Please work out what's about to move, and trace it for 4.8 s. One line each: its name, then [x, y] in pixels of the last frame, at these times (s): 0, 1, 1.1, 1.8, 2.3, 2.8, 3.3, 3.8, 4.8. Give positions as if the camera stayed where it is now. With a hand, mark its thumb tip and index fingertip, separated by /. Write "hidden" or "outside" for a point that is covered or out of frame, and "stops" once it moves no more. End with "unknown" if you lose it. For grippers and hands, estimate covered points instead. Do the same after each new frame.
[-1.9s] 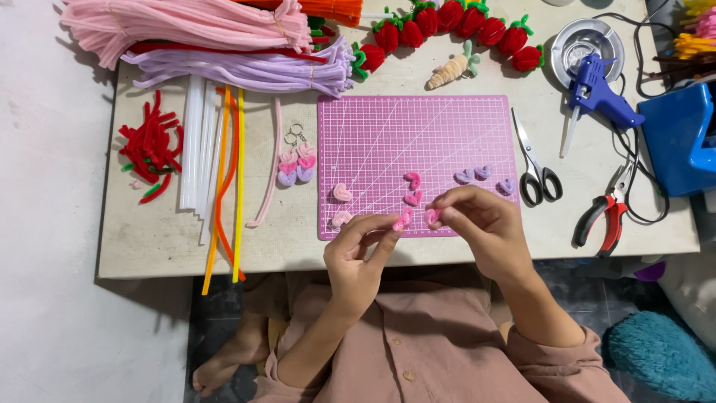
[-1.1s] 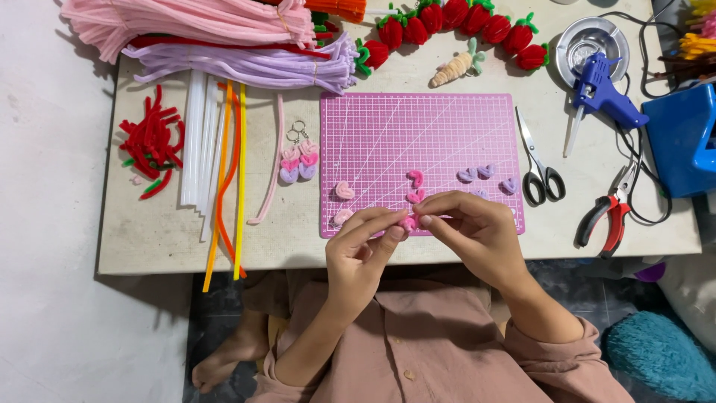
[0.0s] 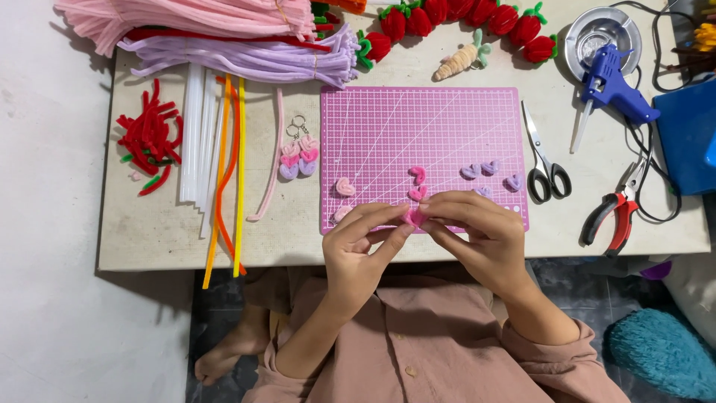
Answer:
blue hot glue gun: [610, 84] [610, 84] [610, 84] [610, 84] [610, 84] [610, 84] [610, 84] [611, 83] [684, 65]
hot pink pipe-cleaner heart: [411, 217] [414, 221] [414, 221] [415, 222] [415, 223] [409, 216] [399, 186] [405, 177] [405, 177]
hot pink pipe-cleaner heart: [417, 218] [422, 221] [422, 221] [420, 221] [419, 222] [414, 213] [401, 185] [406, 176] [406, 176]
hot pink pipe-cleaner heart: [417, 193] [417, 193] [417, 193] [417, 193] [417, 193] [417, 193] [417, 193] [417, 193] [418, 207]
left hand: [412, 226]/[404, 206] [413, 228]/[408, 213] [413, 227]/[408, 213] [423, 229]/[412, 209] [419, 234]/[411, 210] [407, 228]/[407, 204] [349, 200]/[349, 184] [395, 220]/[394, 208] [421, 218]/[417, 190]
right hand: [423, 222]/[423, 210] [431, 227]/[442, 212] [430, 228]/[443, 211] [429, 222]/[448, 212] [424, 218]/[436, 231] [424, 219]/[432, 207] [402, 183]/[397, 175] [647, 93]/[668, 57] [663, 98]/[691, 56]

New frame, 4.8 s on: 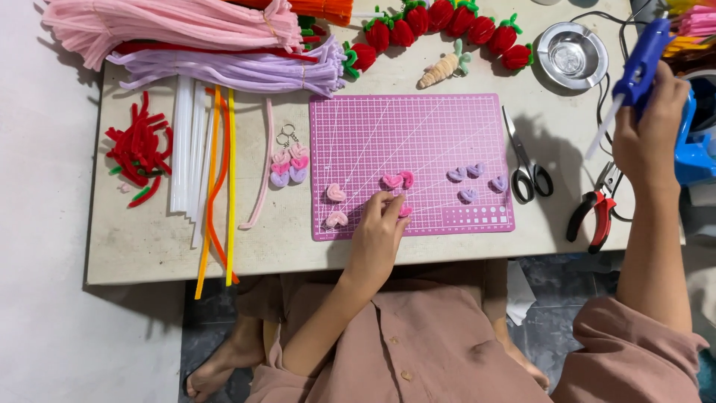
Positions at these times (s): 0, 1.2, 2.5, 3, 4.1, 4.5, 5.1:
blue hot glue gun: [641, 69] [491, 232] [489, 231] [487, 213] [581, 87] stops
hot pink pipe-cleaner heart: [404, 210] [424, 212] [424, 216] [432, 225] [383, 218] [381, 219] [402, 212]
hot pink pipe-cleaner heart: [407, 179] [407, 179] [407, 179] [407, 179] [405, 177] [410, 190] [419, 212]
left hand: [407, 221]/[402, 193] [419, 226]/[418, 212] [421, 228]/[420, 215] [427, 240]/[428, 224] [385, 227]/[383, 218] [381, 227]/[380, 218] [399, 220]/[398, 212]
right hand: [627, 100]/[649, 61] [493, 254]/[475, 236] [488, 255]/[479, 243] [482, 239]/[487, 223] [412, 178]/[399, 171] [399, 194]/[396, 192] [418, 201]/[409, 206]

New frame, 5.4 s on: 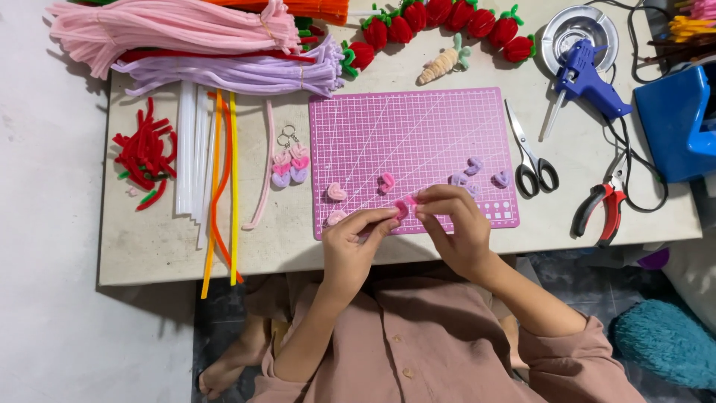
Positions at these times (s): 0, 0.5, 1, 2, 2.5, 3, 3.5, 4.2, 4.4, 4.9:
lavender pipe-cleaner heart: [459, 180] [459, 180] [459, 180] [459, 180] [459, 180] [459, 180] [459, 180] [457, 176] [449, 180] [446, 214]
left hand: [401, 218]/[400, 210] [400, 217]/[399, 209] [401, 223]/[387, 186] [402, 223]/[392, 196] [403, 215]/[400, 195] [403, 205]/[406, 201] [393, 211]/[397, 199] [396, 213]/[409, 201] [415, 212]/[414, 191] [437, 221]/[435, 209]
right hand: [416, 211]/[415, 206] [407, 219]/[402, 216] [408, 219]/[408, 204] [408, 215]/[403, 207] [401, 219]/[399, 196] [406, 214]/[403, 191] [431, 198]/[423, 181] [460, 176]/[454, 170] [448, 190]/[451, 173] [455, 213]/[450, 223]

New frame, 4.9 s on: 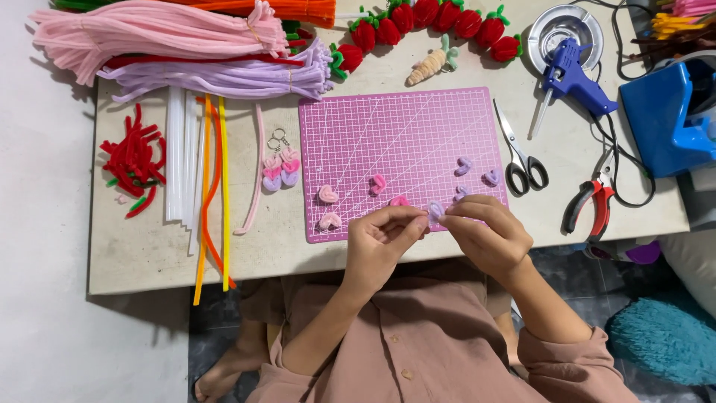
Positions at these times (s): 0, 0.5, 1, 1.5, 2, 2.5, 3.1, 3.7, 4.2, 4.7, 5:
blue hot glue gun: [569, 76] [568, 75] [602, 57] [495, 222] [480, 219] [487, 217] [489, 212] [574, 75] stops
lavender pipe-cleaner heart: [435, 214] [429, 211] [419, 206] [416, 200] [414, 200] [414, 201] [420, 208] [421, 214] [414, 209] stops
lavender pipe-cleaner heart: [463, 166] [463, 166] [463, 166] [463, 166] [463, 166] [463, 166] [463, 166] [463, 166] [463, 166] [442, 192] [423, 217]
left hand: [427, 221]/[425, 209] [417, 222]/[421, 213] [408, 217]/[412, 210] [405, 213]/[408, 206] [405, 213]/[407, 206] [405, 214]/[406, 207] [413, 219]/[415, 211] [410, 223]/[411, 217] [404, 220]/[405, 215] stops
right hand: [445, 213]/[440, 222] [544, 103]/[584, 66] [594, 90]/[616, 56] [514, 251]/[481, 234] [493, 246]/[469, 234] [496, 235]/[477, 225] [493, 236]/[481, 229] [572, 96]/[595, 66] [509, 151]/[502, 136] [445, 193]/[440, 190] [428, 214]/[424, 211]

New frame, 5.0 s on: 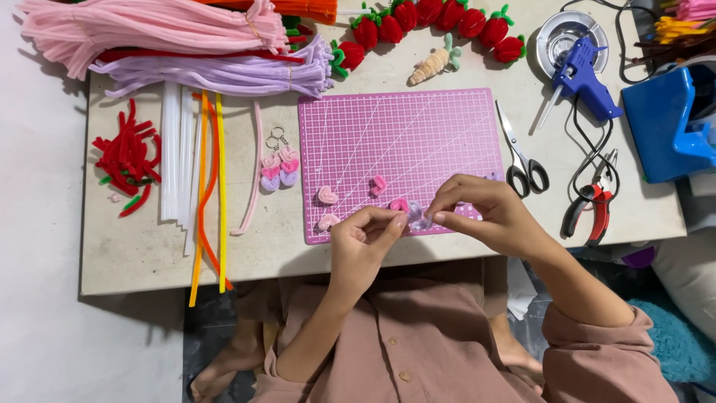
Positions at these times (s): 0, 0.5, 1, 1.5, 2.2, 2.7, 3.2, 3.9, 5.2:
lavender pipe-cleaner heart: [414, 214] [413, 221] [414, 214] [417, 193] [465, 175] stops
lavender pipe-cleaner heart: [425, 219] [418, 216] [418, 210] [420, 189] [470, 173] stops
lavender pipe-cleaner heart: [461, 196] [461, 196] [461, 196] [461, 196] [461, 196] [465, 195] [452, 200] [452, 200] [447, 212]
left hand: [406, 217]/[403, 212] [407, 221]/[407, 215] [417, 223]/[408, 207] [381, 198]/[389, 193] [377, 200]/[385, 196] [410, 218]/[413, 208] [425, 226]/[425, 212] [424, 226]/[423, 212] [430, 226]/[427, 208]
right hand: [431, 216]/[426, 213] [420, 214]/[417, 207] [423, 207]/[420, 201] [423, 186]/[420, 175] [482, 161]/[472, 154] [463, 200]/[460, 194] [476, 173]/[468, 170] [469, 175]/[464, 176] [451, 211]/[449, 200]

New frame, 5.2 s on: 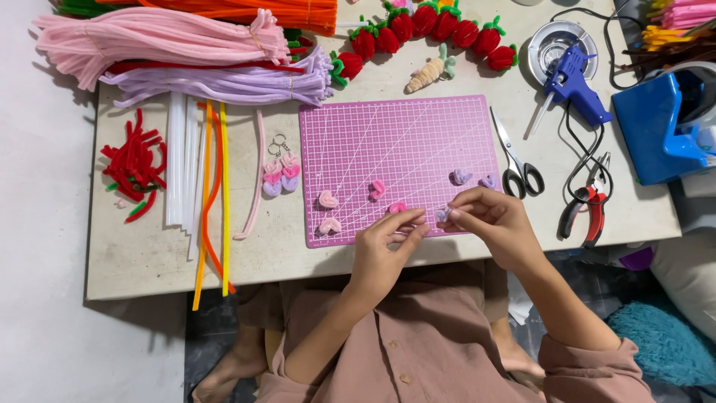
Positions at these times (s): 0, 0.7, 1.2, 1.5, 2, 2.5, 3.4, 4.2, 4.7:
blue hot glue gun: [573, 83] [574, 79] [611, 103] [521, 235] [496, 226] [501, 235] [571, 92] [570, 97] [570, 97]
lavender pipe-cleaner heart: [443, 215] [413, 214] [408, 201] [424, 202] [425, 206] [424, 207] [419, 215] [400, 210] [410, 213]
lavender pipe-cleaner heart: [487, 181] [487, 181] [487, 181] [487, 181] [487, 181] [487, 181] [487, 181] [481, 182] [471, 205]
left hand: [427, 228]/[424, 211] [403, 225]/[403, 222] [399, 213]/[401, 211] [415, 216]/[414, 212] [418, 220]/[415, 214] [415, 219]/[413, 215] [409, 225]/[408, 221] [394, 219]/[391, 216] [405, 221]/[401, 219]
right hand: [448, 214]/[445, 204] [556, 110]/[590, 66] [567, 136]/[574, 114] [509, 262]/[492, 235] [484, 254]/[474, 238] [489, 262]/[482, 248] [562, 115]/[588, 89] [485, 182]/[483, 176] [486, 201]/[480, 203]

